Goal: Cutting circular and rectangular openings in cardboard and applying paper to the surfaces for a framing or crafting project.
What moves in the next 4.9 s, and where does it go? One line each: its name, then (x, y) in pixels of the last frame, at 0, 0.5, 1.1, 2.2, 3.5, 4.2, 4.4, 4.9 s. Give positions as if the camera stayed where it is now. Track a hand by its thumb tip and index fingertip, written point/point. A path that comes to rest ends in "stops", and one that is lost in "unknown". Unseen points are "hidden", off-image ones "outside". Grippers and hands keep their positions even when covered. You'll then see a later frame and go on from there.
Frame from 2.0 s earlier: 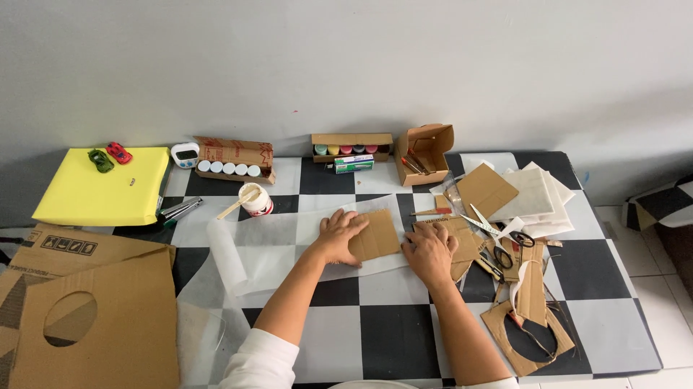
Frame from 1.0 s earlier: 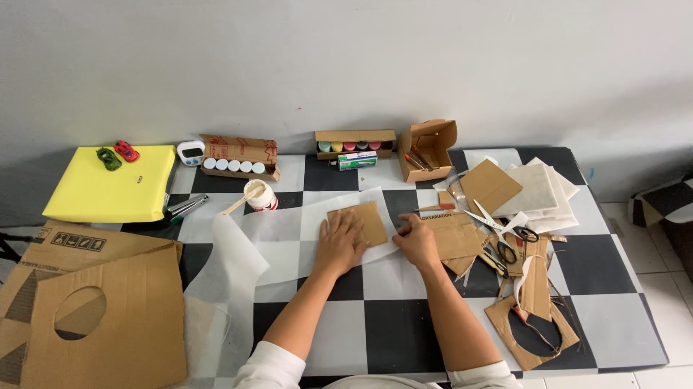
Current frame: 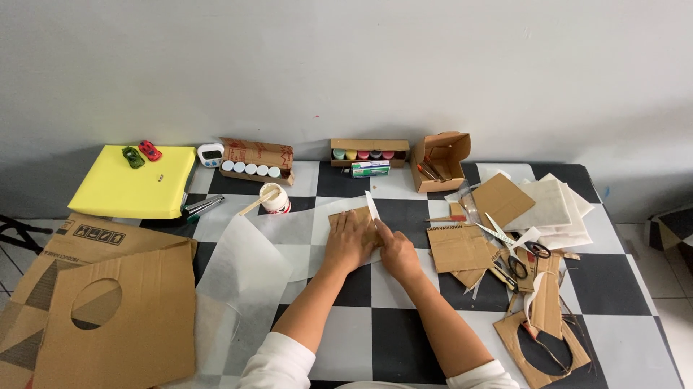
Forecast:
small cardboard square: (353, 228) (353, 228) (352, 227) (352, 227) (350, 230) (352, 229) (354, 227) (371, 233)
long translucent white paper sheet: (265, 257) (266, 257) (265, 254) (263, 256) (264, 260) (264, 257) (262, 259) (266, 277)
left hand: (371, 243)/(369, 217) (372, 242)/(376, 223) (374, 240)/(375, 221) (373, 239)/(372, 224) (373, 228)/(372, 234) (371, 233)/(371, 238) (372, 231)/(377, 229) (374, 204)/(375, 215)
right hand: (387, 245)/(378, 221) (393, 247)/(388, 230) (382, 240)/(374, 210) (384, 255)/(369, 203) (378, 241)/(385, 235) (375, 240)/(384, 234) (377, 242)/(383, 230) (378, 215)/(382, 216)

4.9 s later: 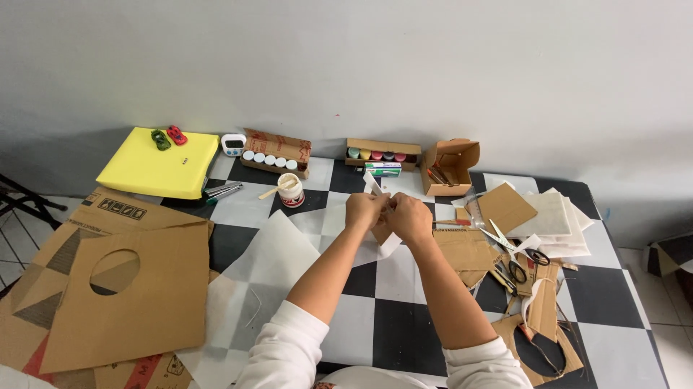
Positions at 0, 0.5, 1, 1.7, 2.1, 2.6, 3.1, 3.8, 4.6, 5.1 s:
small cardboard square: (381, 225) (380, 229) (369, 225) (354, 233) stops
long translucent white paper sheet: (279, 257) (279, 258) (272, 256) (272, 254) (273, 251) (268, 249) stops
left hand: (386, 197)/(386, 208) (380, 205)/(378, 210) (359, 210)/(361, 216) (330, 229)/(333, 234) (337, 224)/(335, 225) (335, 225)/(324, 220) (336, 226)/(329, 213) (331, 216)/(328, 214) (335, 220)/(328, 215) (331, 224)/(332, 218)
right hand: (389, 208)/(392, 210) (380, 219)/(386, 216) (381, 228)/(378, 223) (366, 241)/(368, 229) stops

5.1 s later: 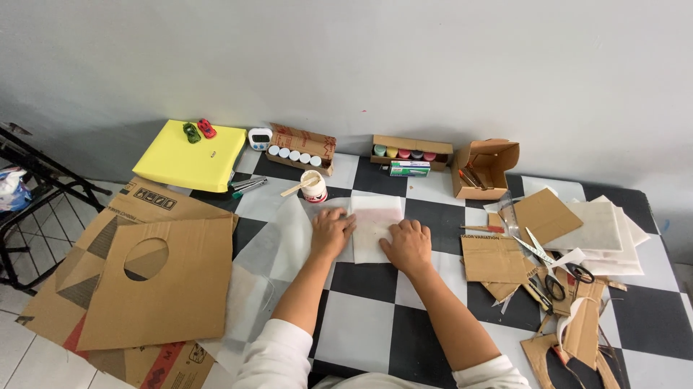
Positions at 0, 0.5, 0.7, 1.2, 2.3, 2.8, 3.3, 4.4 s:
right hand: (384, 241)/(392, 229) (405, 226)/(415, 203) (362, 259)/(367, 223) (360, 257)/(371, 219) (393, 231)/(411, 217) (354, 268)/(356, 247) (354, 257)/(359, 245) (354, 257)/(363, 241)

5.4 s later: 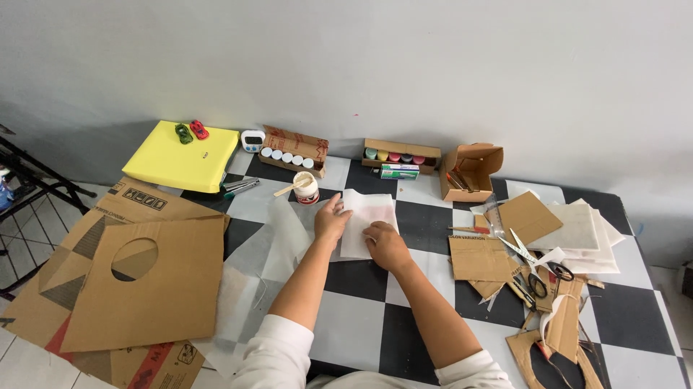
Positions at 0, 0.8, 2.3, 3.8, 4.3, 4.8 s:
small cardboard square: (370, 226) (372, 227) (396, 218) (385, 233) stops
long translucent white paper sheet: (286, 238) (284, 239) (297, 247) stops
black-handled scissors: (535, 263) (535, 263) (535, 263) (495, 278) (414, 287) (398, 272)
left hand: (351, 213)/(338, 198) (347, 233)/(350, 220) (374, 237)/(372, 219) (373, 240)/(368, 218) (362, 236)/(366, 215) (360, 235)/(366, 214)
right hand: (369, 239)/(364, 232) (369, 246)/(367, 237) (417, 221)/(420, 204) (502, 288)/(488, 271) (415, 291)/(413, 298) (397, 276)/(397, 283)

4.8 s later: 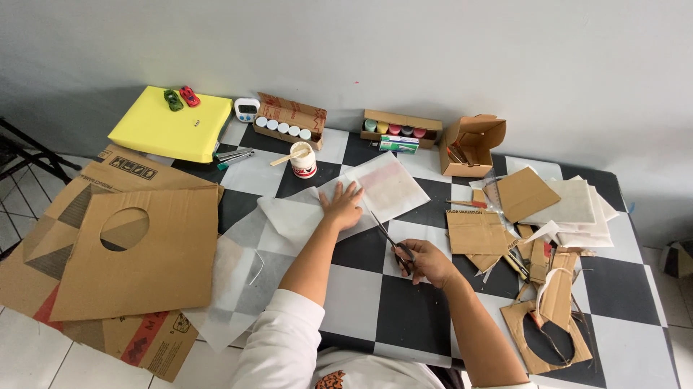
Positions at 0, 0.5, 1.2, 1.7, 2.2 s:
long translucent white paper sheet: (290, 223) (290, 222) (294, 229) (294, 233) (294, 238)
black-handled scissors: (394, 244) (394, 242) (405, 218) (406, 217) (411, 217)
left hand: (356, 208)/(362, 188) (355, 206)/(361, 188) (353, 205)/(349, 187) (374, 219)/(349, 187) (380, 218)/(349, 186)
right hand: (393, 247)/(393, 255) (392, 246)/(392, 251) (407, 223)/(408, 224) stops

